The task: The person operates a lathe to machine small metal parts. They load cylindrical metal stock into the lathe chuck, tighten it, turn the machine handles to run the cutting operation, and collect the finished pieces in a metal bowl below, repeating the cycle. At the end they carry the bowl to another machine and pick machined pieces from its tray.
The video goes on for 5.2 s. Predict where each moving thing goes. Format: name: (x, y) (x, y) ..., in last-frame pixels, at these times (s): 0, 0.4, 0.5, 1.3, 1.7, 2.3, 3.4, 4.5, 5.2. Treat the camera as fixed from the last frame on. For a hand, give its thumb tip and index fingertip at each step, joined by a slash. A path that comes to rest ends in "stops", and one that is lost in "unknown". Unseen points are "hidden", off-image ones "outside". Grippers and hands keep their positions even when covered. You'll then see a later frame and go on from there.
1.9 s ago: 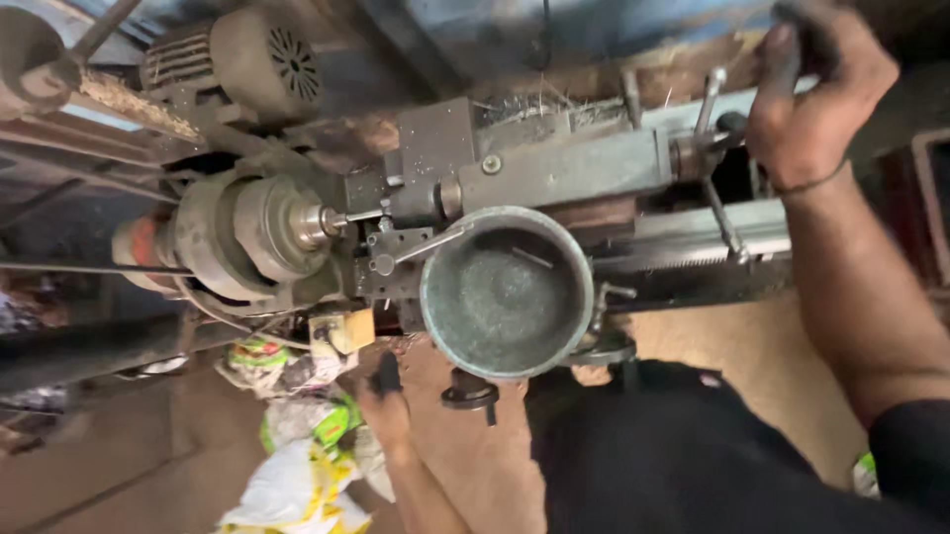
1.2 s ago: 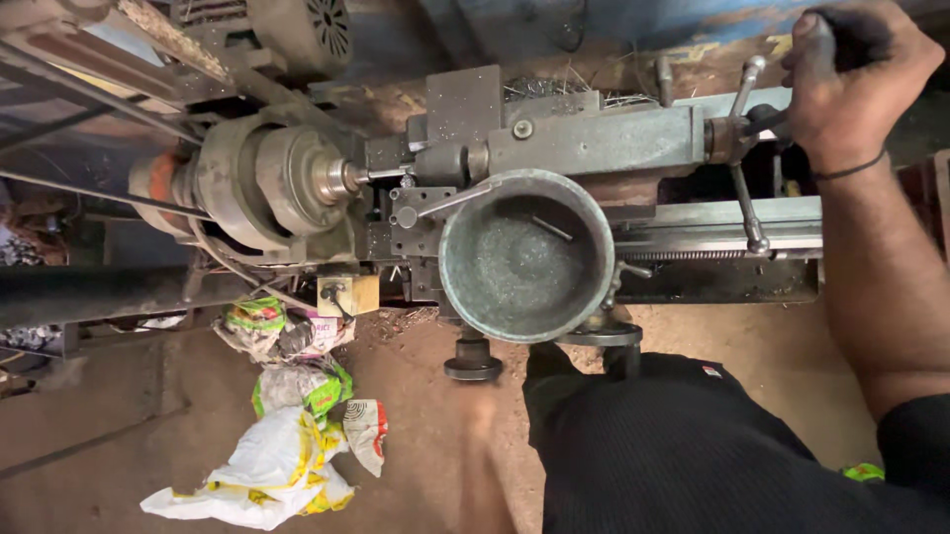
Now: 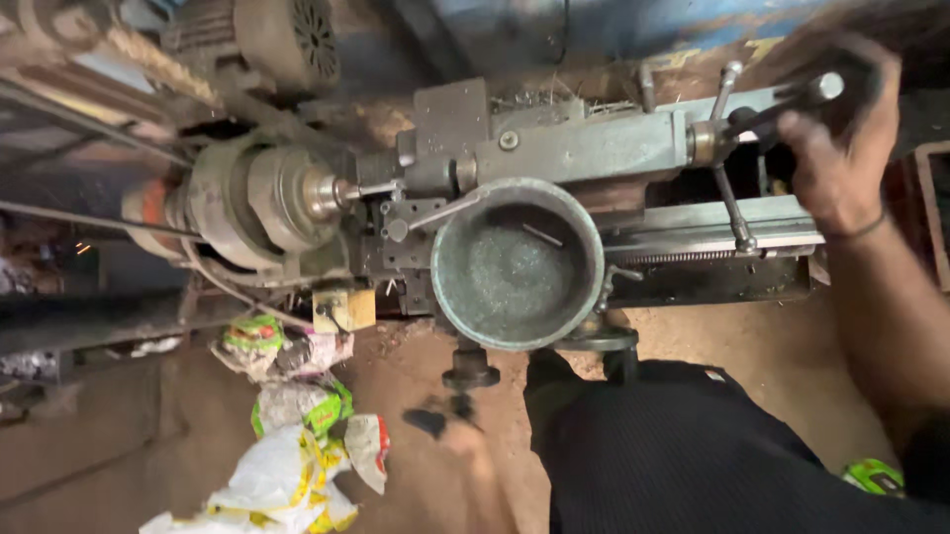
left hand: (450, 379)/(442, 388) (417, 389)/(413, 396) (413, 383)/(403, 387) (534, 246)/(515, 235) (386, 232)/(382, 189) (356, 202)/(370, 190) (385, 341)/(383, 332) (458, 373)/(458, 360) (473, 359)/(431, 368)
right hand: (775, 127)/(790, 85) (701, 194)/(720, 213) (692, 178)/(711, 195) (718, 127)/(717, 108) (707, 129)/(710, 99) (709, 140)/(707, 98) (791, 26)/(804, 4) (779, 34)/(782, 32) (777, 43)/(803, 7)

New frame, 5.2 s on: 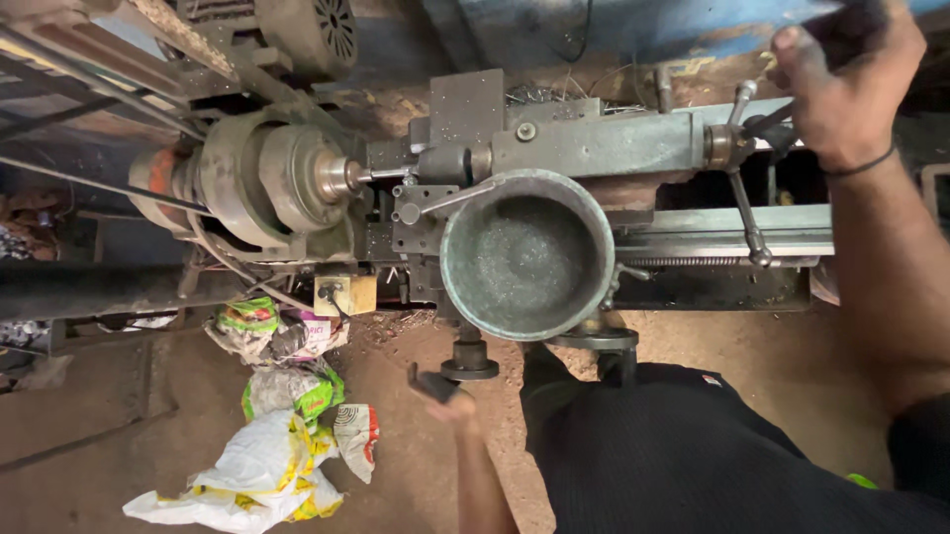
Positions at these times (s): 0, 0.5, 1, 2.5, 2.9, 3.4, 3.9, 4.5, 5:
round metal bowl: (527, 255) (527, 255) (527, 255) (704, 403) outside outside outside stops
spoked tailstock handle: (738, 144) (735, 144) (739, 144) (745, 166) hidden hidden hidden hidden hidden
left hand: (471, 351)/(428, 358) (477, 354)/(474, 363) (368, 333)/(345, 340) (599, 389)/(617, 378) outside outside outside outside outside
right hand: (800, 50)/(828, 16) (709, 194)/(728, 211) (872, 72)/(921, 18) outside outside outside outside outside outside

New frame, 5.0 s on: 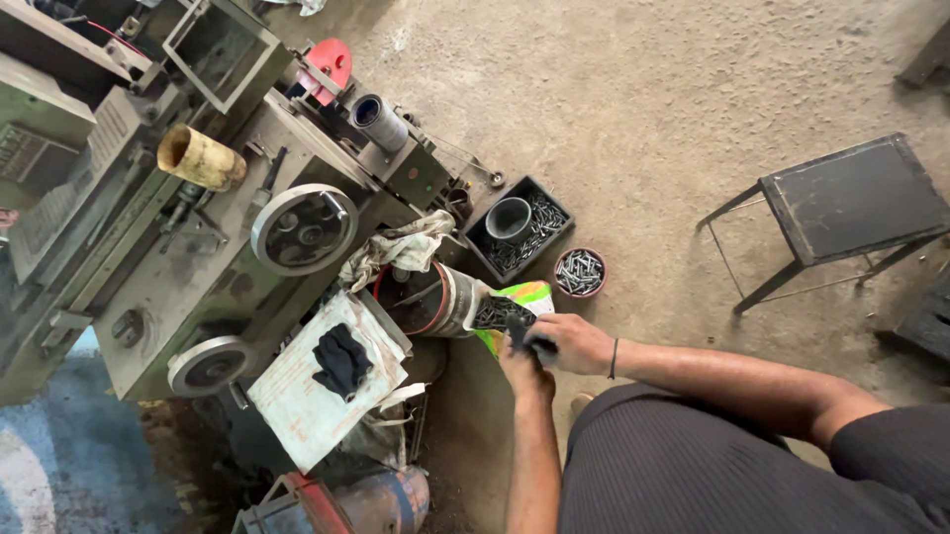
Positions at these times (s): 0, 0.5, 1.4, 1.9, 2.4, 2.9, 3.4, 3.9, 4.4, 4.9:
left hand: (522, 325)/(525, 315) (531, 325)/(527, 319) (536, 331)/(532, 338) (549, 327)/(546, 309) (575, 319)/(567, 307) (619, 279)/(614, 269) (581, 183)/(580, 169) (476, 54)/(471, 41) (431, 46)/(430, 48) (380, 43)/(382, 51)
right hand: (537, 353)/(527, 342) (545, 360)/(537, 352) (551, 343)/(555, 340) (560, 355)/(564, 344) (575, 349)/(580, 339) (631, 314)/(636, 304) (609, 207)/(606, 203) (647, 54)/(658, 55) outside outside

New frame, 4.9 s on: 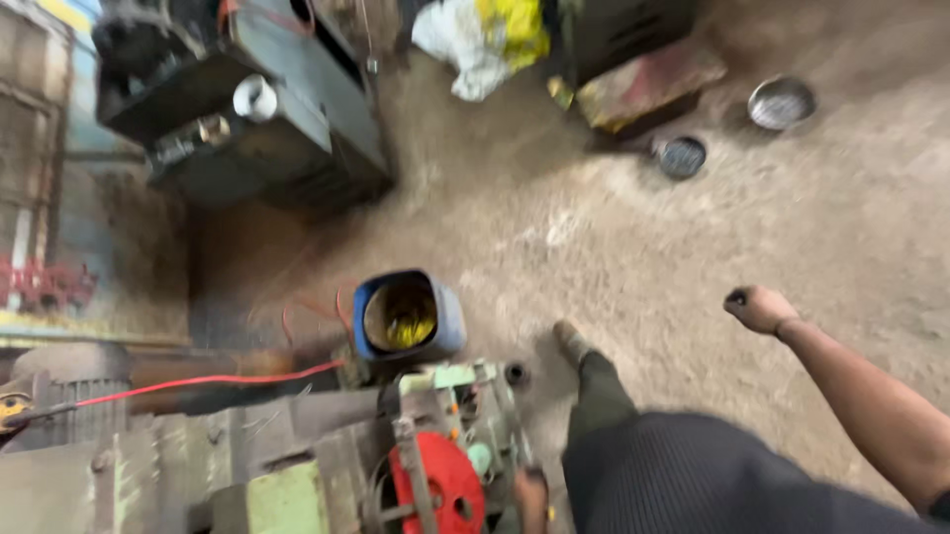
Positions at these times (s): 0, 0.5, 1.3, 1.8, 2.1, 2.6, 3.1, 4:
left hand: (533, 453)/(530, 449) (399, 264)/(400, 251) (314, 261)/(317, 267) (170, 263)/(177, 264) (143, 255)/(154, 253) (111, 258)/(113, 264) (109, 219)/(107, 226) unknown
right hand: (706, 302)/(711, 296) (583, 202)/(594, 208) (315, 95)/(324, 99) (214, 174)/(225, 173) (173, 191)/(188, 190) (65, 190)/(77, 187) (102, 121)/(112, 118) (184, 63)/(193, 63)

